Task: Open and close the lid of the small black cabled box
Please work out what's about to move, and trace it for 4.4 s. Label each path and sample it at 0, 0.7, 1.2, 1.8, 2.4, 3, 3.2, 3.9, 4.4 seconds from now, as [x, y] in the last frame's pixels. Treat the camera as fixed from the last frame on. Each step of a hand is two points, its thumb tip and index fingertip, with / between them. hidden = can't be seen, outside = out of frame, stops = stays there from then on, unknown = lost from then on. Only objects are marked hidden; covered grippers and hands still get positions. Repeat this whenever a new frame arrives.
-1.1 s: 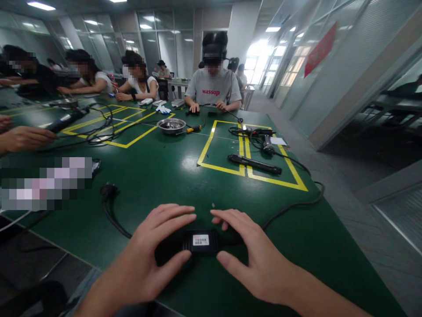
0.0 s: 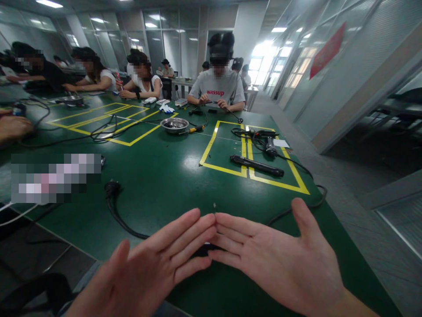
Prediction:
black box lid with white label: [203, 239] [203, 239] [203, 236] [203, 233] [202, 236] [190, 213] [184, 213] stops
black cabled box with circuit board: [203, 251] [203, 251] [203, 246] [203, 243] [202, 245] [203, 241] stops
left hand: [129, 232]/[196, 216] [179, 302]/[208, 241] [126, 218]/[179, 216] [195, 245]/[204, 229] [191, 247]/[200, 231] [182, 236]/[190, 238] [181, 237]/[188, 238] [180, 236]/[188, 242] [180, 236]/[186, 248]
right hand: [287, 193]/[214, 216] [295, 198]/[215, 213] [290, 189]/[218, 221] [213, 247]/[207, 225] [217, 252]/[212, 223] [223, 243]/[218, 242] [221, 252]/[216, 243] [229, 236]/[229, 244] [230, 239]/[230, 247]

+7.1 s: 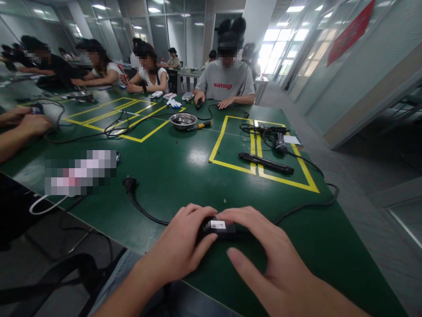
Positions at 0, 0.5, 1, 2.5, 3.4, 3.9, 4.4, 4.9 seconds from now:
black box lid with white label: [219, 226] [201, 206] [201, 205] [218, 230] [204, 207] stops
left hand: [211, 233]/[220, 219] [196, 215]/[202, 218] [201, 231]/[207, 234] [207, 240]/[224, 231] [194, 214]/[201, 212] [200, 234]/[204, 238] [197, 231]/[204, 240] [191, 217]/[209, 207]
right hand: [229, 249]/[221, 229] [237, 234]/[230, 232] [235, 237]/[228, 233] [230, 239]/[221, 230] [235, 234]/[230, 228] [233, 234]/[231, 236] [238, 227]/[236, 239] [238, 227]/[237, 238]

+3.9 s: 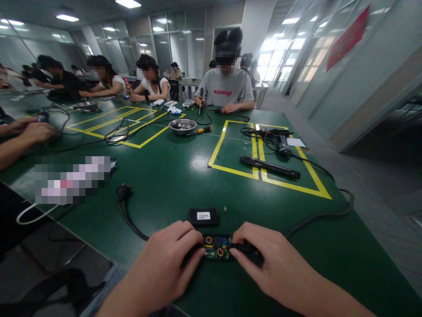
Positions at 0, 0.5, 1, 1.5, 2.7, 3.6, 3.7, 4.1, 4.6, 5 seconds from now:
black box lid with white label: [204, 217] [204, 217] [204, 216] [202, 214] [209, 227] [201, 218] stops
left hand: [197, 246]/[202, 252] [194, 244]/[201, 254] [187, 227]/[208, 216] [189, 224]/[199, 215] [192, 237]/[197, 231] [195, 243]/[203, 247] [196, 243]/[203, 248] [199, 245]/[205, 244] [193, 242]/[199, 250] [192, 222]/[206, 212]
right hand: [235, 247]/[232, 249] [240, 239]/[238, 254] [240, 239]/[238, 252] [242, 243]/[235, 245] [239, 256]/[238, 247] [237, 250]/[235, 253] [237, 250]/[235, 253] [239, 247]/[236, 252] [239, 242]/[236, 251] [240, 242]/[237, 250]

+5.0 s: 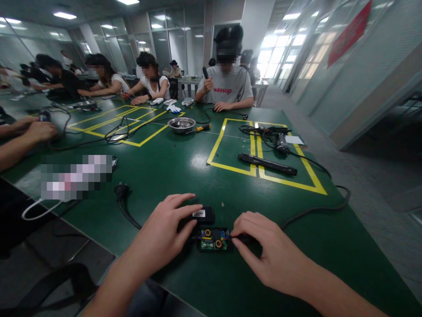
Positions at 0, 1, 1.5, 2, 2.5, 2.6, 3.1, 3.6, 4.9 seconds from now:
black box lid with white label: [199, 214] [207, 214] [200, 210] [200, 210] [200, 210] [200, 210] [200, 210] [200, 210] [211, 234]
left hand: [192, 218]/[205, 209] [196, 224]/[203, 213] [191, 239]/[201, 235] [189, 235]/[199, 234] [189, 234]/[199, 236] [189, 233]/[199, 236] [184, 224]/[194, 223] [185, 223]/[196, 220] [199, 240]/[217, 226]
right hand: [238, 237]/[235, 244] [229, 249]/[222, 225] [229, 240]/[227, 241] [231, 241]/[225, 239] [236, 236]/[231, 244] [236, 236]/[231, 244] [232, 235]/[225, 239] [235, 235]/[226, 239] [226, 247]/[217, 231]

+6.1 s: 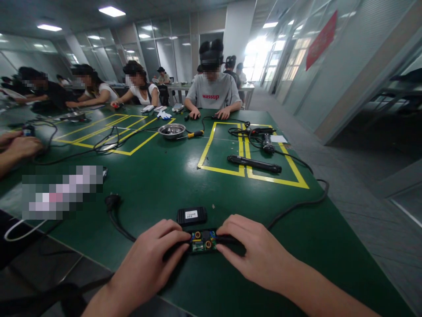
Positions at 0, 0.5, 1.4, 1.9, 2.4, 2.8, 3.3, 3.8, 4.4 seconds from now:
black box lid with white label: [192, 215] [192, 215] [193, 215] [207, 238] [205, 237] [195, 211] [194, 214] stops
left hand: [184, 241]/[194, 242] [186, 238]/[193, 243] [185, 223]/[197, 222] [193, 247]/[218, 237] [192, 246]/[216, 235] [187, 222]/[200, 213] [186, 243]/[195, 239] [183, 242]/[185, 252] [187, 220]/[198, 213]
right hand: [221, 243]/[215, 241] [226, 237]/[223, 245] [226, 238]/[224, 246] [225, 256]/[214, 226] [219, 251]/[212, 235] [221, 248]/[215, 226] [221, 243]/[217, 241] [224, 237]/[224, 245] [227, 238]/[224, 243]

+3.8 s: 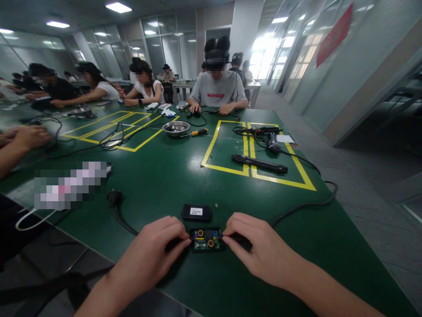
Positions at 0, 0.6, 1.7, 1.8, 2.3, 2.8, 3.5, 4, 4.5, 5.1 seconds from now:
black box lid with white label: [197, 212] [194, 210] [207, 230] [200, 223] [203, 230] [203, 233] [199, 230] [193, 227] [190, 222] [189, 209]
black cabled box with circuit board: [207, 240] [207, 238] [198, 235] [198, 235] [198, 235] [198, 235] [198, 235] [198, 235] [198, 235] [188, 231]
left hand: [185, 239]/[186, 249] [189, 218]/[200, 211] [200, 240]/[217, 230] [194, 234]/[209, 226] [195, 242]/[205, 231] [197, 243]/[205, 235] [187, 240]/[202, 233] [183, 235]/[200, 229] [181, 229]/[193, 221] [170, 230]/[177, 229]
right hand: [226, 236]/[226, 244] [229, 237]/[226, 242] [235, 240]/[223, 217] [234, 239]/[226, 214] [243, 235]/[242, 206] [251, 225]/[257, 200] [237, 270]/[233, 208] unknown

